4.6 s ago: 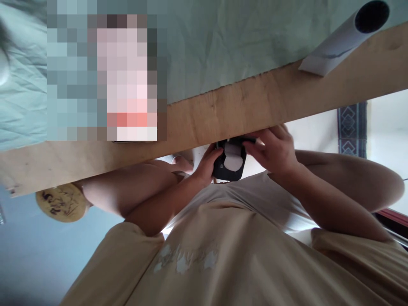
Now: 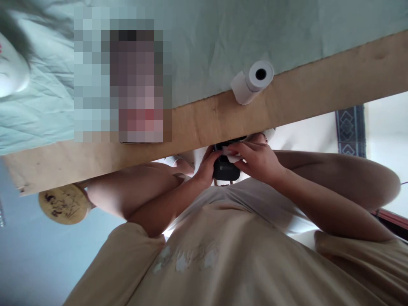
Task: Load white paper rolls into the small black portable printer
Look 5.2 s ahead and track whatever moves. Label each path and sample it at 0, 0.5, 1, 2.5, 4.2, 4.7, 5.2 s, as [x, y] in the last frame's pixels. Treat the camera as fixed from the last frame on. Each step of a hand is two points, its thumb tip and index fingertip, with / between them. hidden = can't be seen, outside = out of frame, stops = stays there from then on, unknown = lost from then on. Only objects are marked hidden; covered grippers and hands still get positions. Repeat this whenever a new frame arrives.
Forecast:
thick white paper roll: [254, 82] [254, 82] [254, 82] [254, 82] [254, 82] [244, 83] [228, 176]
thin white paper roll with black core: [232, 154] [232, 157] hidden [232, 159] [327, 36] stops
left hand: [222, 150]/[221, 148] [230, 161]/[223, 145] [234, 163]/[225, 144] [227, 149]/[224, 147] [221, 151]/[218, 151] stops
right hand: [235, 157]/[226, 150] [248, 136]/[247, 140] unknown

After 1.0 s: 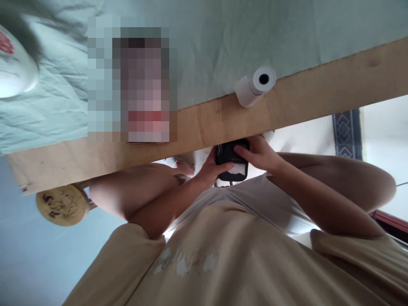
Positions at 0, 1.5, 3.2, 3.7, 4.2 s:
thick white paper roll: [257, 86] [257, 86] [257, 86] [246, 87] [230, 176]
thin white paper roll with black core: hidden [233, 160] [324, 45] stops
left hand: [235, 163]/[226, 146] [228, 150]/[226, 148] [223, 152]/[220, 153] stops

